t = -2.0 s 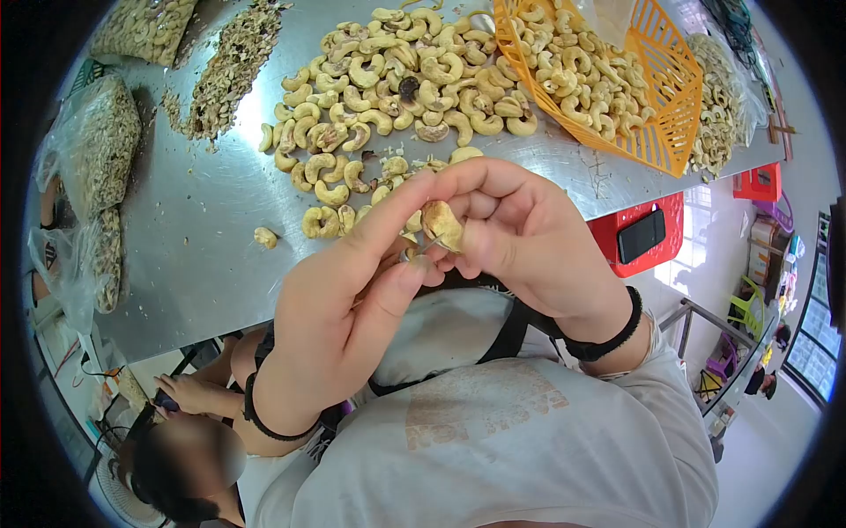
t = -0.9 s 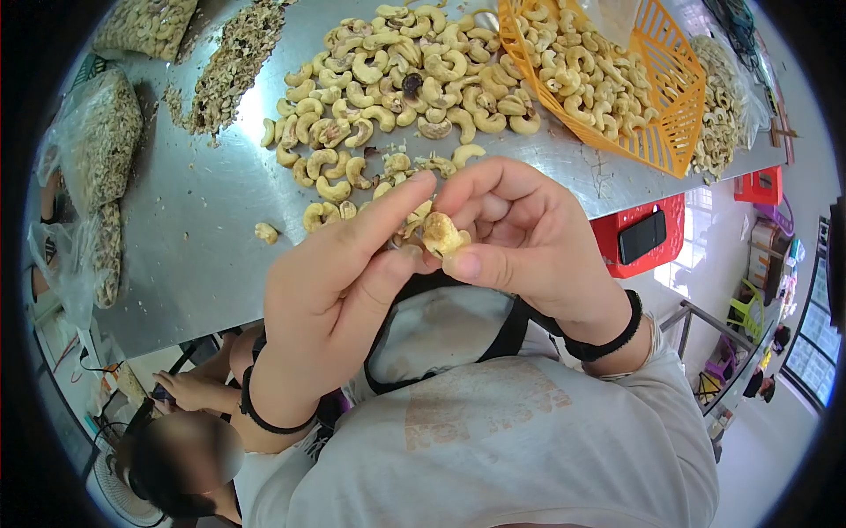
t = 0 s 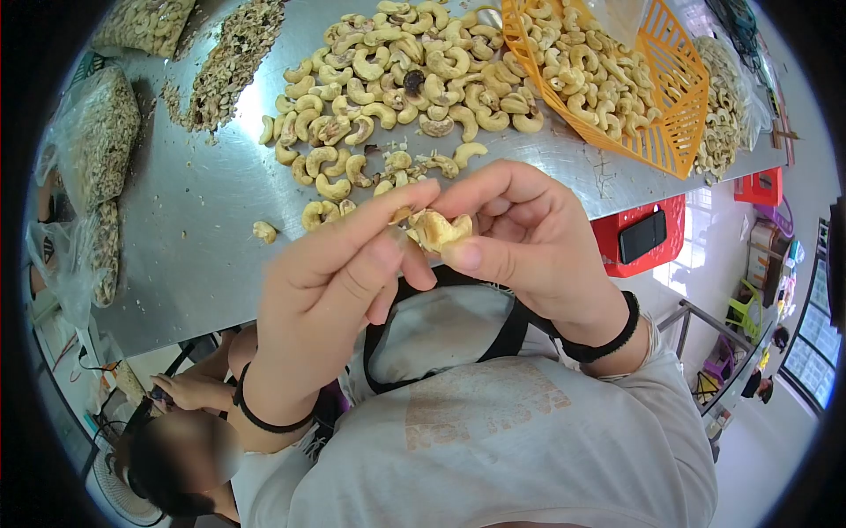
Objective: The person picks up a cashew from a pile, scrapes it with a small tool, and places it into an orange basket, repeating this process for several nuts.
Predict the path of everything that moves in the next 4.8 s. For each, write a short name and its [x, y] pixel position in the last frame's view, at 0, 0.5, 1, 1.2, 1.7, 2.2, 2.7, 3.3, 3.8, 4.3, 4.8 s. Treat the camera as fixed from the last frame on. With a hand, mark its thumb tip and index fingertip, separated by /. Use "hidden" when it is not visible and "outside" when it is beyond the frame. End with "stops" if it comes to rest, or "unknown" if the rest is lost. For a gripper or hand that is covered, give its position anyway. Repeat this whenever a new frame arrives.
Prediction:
small wooden-handled scraping knife: [397, 231] [411, 249] [412, 241] [389, 228] [407, 241] [367, 234] [361, 237] [375, 239] [382, 243] [399, 244] [425, 273]
pale cashew with a brown spot: [442, 231] [451, 230] [448, 229] [451, 228] [447, 231] [432, 251] [433, 236] [424, 230] [471, 236] [454, 226] [460, 239]
left hand: [396, 253]/[421, 200] [409, 268]/[424, 187] [405, 258]/[416, 192] [386, 238]/[404, 181] [396, 254]/[419, 195] [394, 243]/[403, 220] [395, 245]/[396, 214] [407, 253]/[393, 198] [420, 255]/[391, 188] [400, 261]/[414, 199] [409, 292]/[434, 212]
right hand: [463, 256]/[451, 203] [459, 260]/[447, 209] [452, 259]/[446, 210] [453, 255]/[454, 207] [452, 245]/[460, 216] [442, 261]/[438, 243] [439, 279]/[433, 211] [455, 228]/[435, 198] [461, 275]/[427, 217] [443, 262]/[442, 262] [439, 297]/[470, 265]

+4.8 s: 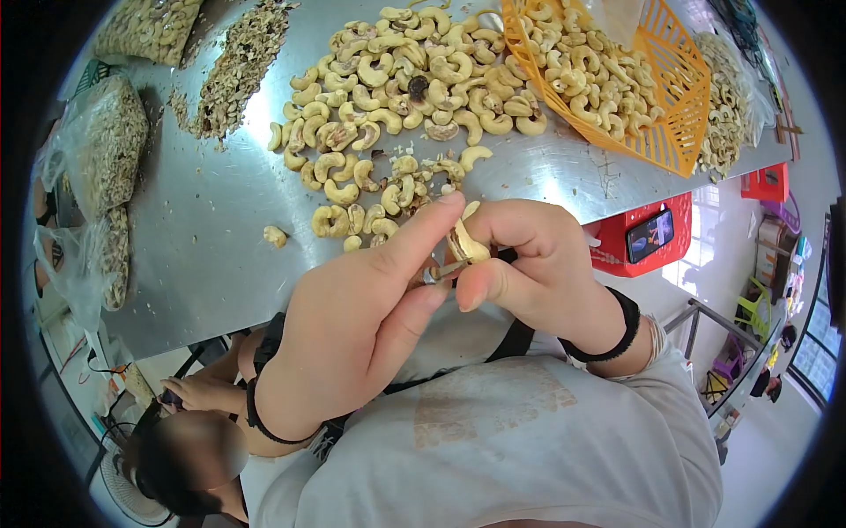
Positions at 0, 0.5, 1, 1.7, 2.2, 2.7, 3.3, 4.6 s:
small wooden-handled scraping knife: [431, 275] [411, 262] [415, 261] [421, 260] [404, 245] [411, 252] [419, 261] [377, 236]
pale cashew with a brown spot: [465, 242] [453, 226] [465, 235] [459, 236] [453, 227] [452, 240] [453, 252] [444, 265]
left hand: [416, 293]/[439, 215] [415, 272]/[430, 188] [418, 262]/[450, 199] [421, 271]/[447, 197] [405, 264]/[416, 187] [401, 254]/[427, 198] [405, 276]/[435, 213] [417, 245]/[413, 217]
right hand: [445, 297]/[475, 266] [455, 256]/[444, 264] [446, 265]/[456, 255] [450, 270]/[454, 257] [451, 265]/[446, 250] [448, 272]/[449, 246] [453, 273]/[448, 242] [447, 274]/[448, 252]

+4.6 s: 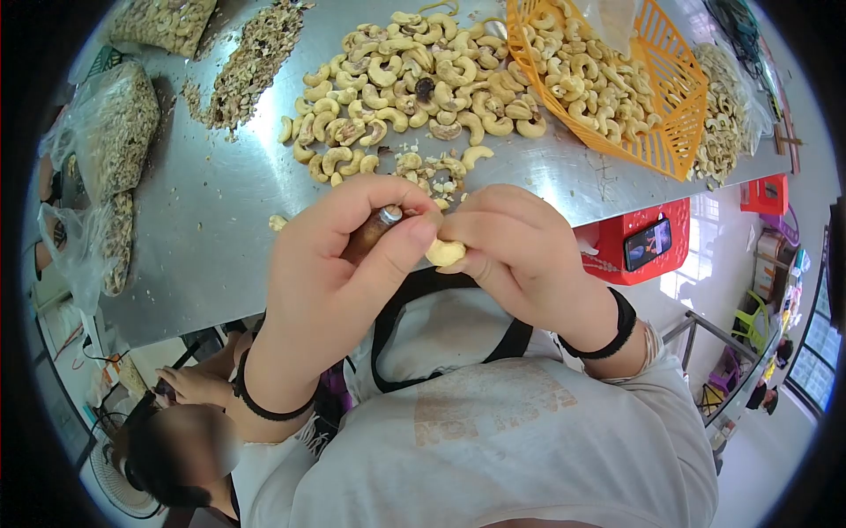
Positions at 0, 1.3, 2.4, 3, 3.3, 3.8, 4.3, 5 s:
small wooden-handled scraping knife: [383, 219] [441, 245] hidden hidden [418, 225] [422, 232] [437, 241] [423, 221]
pale cashew with a brown spot: [446, 251] [464, 224] hidden hidden hidden hidden hidden hidden
cashew with patches of brown skin: [426, 200] [426, 200] [429, 212] [450, 204] [448, 211] [454, 211] [462, 230] [460, 201]
left hand: [421, 229]/[418, 203] [426, 260]/[467, 192] [359, 201]/[373, 153] [377, 210]/[384, 148] [417, 235]/[435, 168] [416, 247]/[441, 177] [421, 248]/[461, 188] [413, 236]/[438, 163]
right hand: [448, 261]/[450, 238] [461, 243]/[469, 207] [448, 231]/[448, 205] [467, 200]/[444, 200] [470, 194]/[429, 195] [464, 242]/[447, 181] [459, 262]/[462, 214] [460, 234]/[451, 182]

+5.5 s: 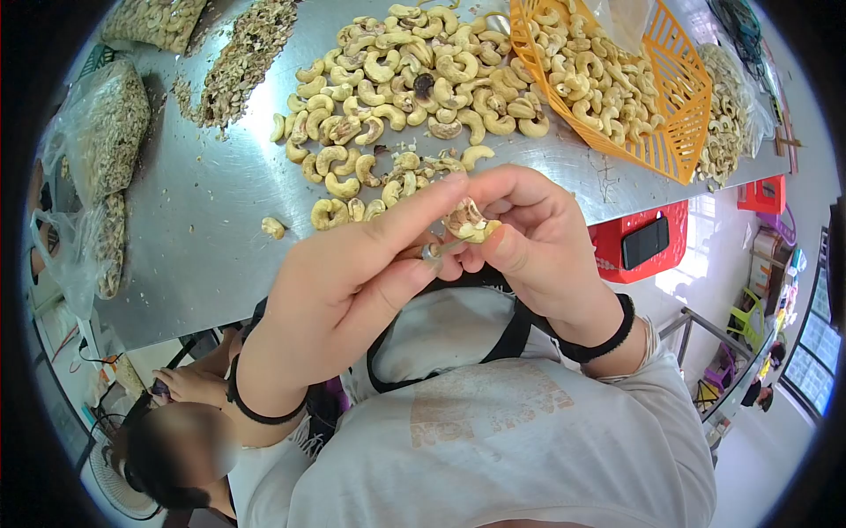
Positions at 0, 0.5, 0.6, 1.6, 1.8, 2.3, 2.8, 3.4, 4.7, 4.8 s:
small wooden-handled scraping knife: [432, 252] hidden hidden hidden hidden [426, 245] [424, 240] [420, 234] [417, 264] [420, 271]
cashew with patches of brown skin: [469, 223] [471, 227] [467, 230] [467, 246] [466, 244] [455, 244] [456, 242] [451, 229] [457, 236] [459, 245]
left hand: [425, 273]/[451, 182] [419, 254]/[454, 196] [410, 245]/[446, 196] [409, 262]/[449, 215] [404, 260]/[447, 206] [409, 266]/[436, 203] [407, 255]/[436, 208] [414, 251]/[437, 190] [414, 278]/[423, 184] [418, 297]/[431, 198]
right hand: [490, 241]/[458, 199] [498, 236]/[459, 201] [487, 249]/[459, 212] [458, 280]/[455, 221] [455, 277]/[452, 219] [452, 285]/[454, 226] [441, 280]/[453, 231] [439, 272]/[451, 212] [449, 283]/[455, 213] [452, 295]/[457, 218]

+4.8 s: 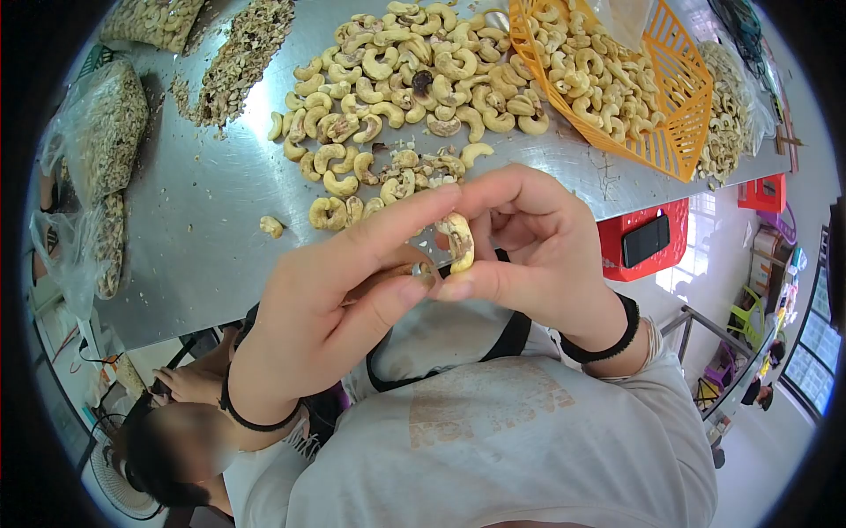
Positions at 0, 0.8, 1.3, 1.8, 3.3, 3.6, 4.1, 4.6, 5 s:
small wooden-handled scraping knife: [418, 269] [419, 272] [430, 271] [428, 243] [431, 273] [428, 258] [423, 234] stops
cashew with patches of brown skin: [457, 243] [455, 250] [457, 262] [452, 239] [468, 252] [462, 246] [457, 220] [456, 221] [455, 208]
left hand: [416, 296]/[429, 195] [425, 296]/[441, 212] [415, 291]/[455, 224] [419, 264]/[456, 204] [426, 297]/[444, 213] [410, 263]/[445, 210] [418, 251]/[441, 180] [416, 243]/[452, 180] [407, 247]/[416, 177]
right hand: [450, 294]/[455, 216] [444, 298]/[459, 232] [444, 306]/[464, 239] [433, 283]/[447, 220] [453, 302]/[461, 223] [437, 293]/[457, 218] [444, 262]/[448, 200] [444, 255]/[446, 198] [463, 239]/[451, 192]

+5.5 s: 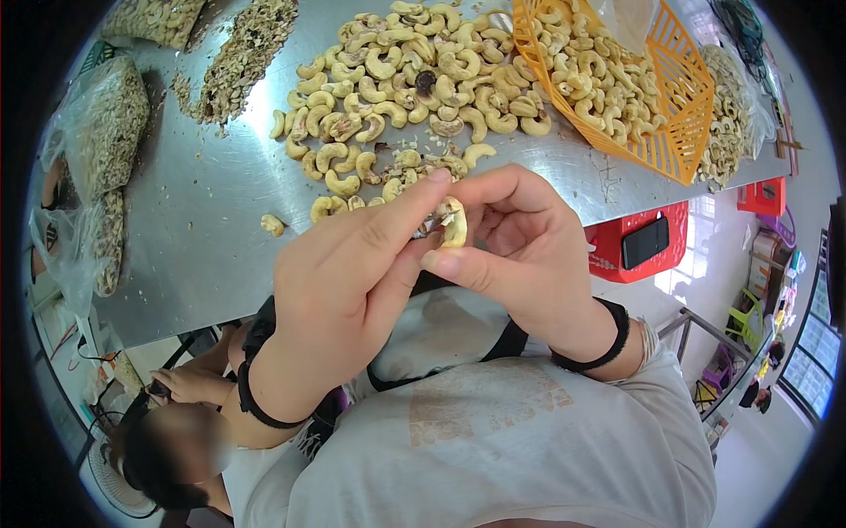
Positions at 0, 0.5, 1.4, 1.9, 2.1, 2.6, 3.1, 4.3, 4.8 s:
small wooden-handled scraping knife: [423, 230] [415, 215] [386, 203] [374, 219] [383, 217] [418, 233] [419, 230] [413, 226] [430, 239]
cashew with patches of brown skin: [453, 223] [457, 216] [441, 214] [442, 221] [451, 218] [462, 220] [469, 215] [470, 212] [472, 223]
left hand: [414, 242]/[444, 178] [412, 240]/[426, 173] [400, 216]/[417, 194] [416, 234]/[421, 201] [401, 233]/[413, 196] [408, 249]/[439, 191] [404, 250]/[433, 194] [413, 249]/[429, 186] [414, 257]/[446, 199]
right hand: [439, 262]/[447, 198] [446, 263]/[454, 191] [451, 248]/[444, 178] [461, 247]/[458, 206] [465, 242]/[462, 205] [470, 247]/[472, 209] [488, 227]/[478, 201] [488, 221]/[478, 196] [480, 240]/[473, 207]

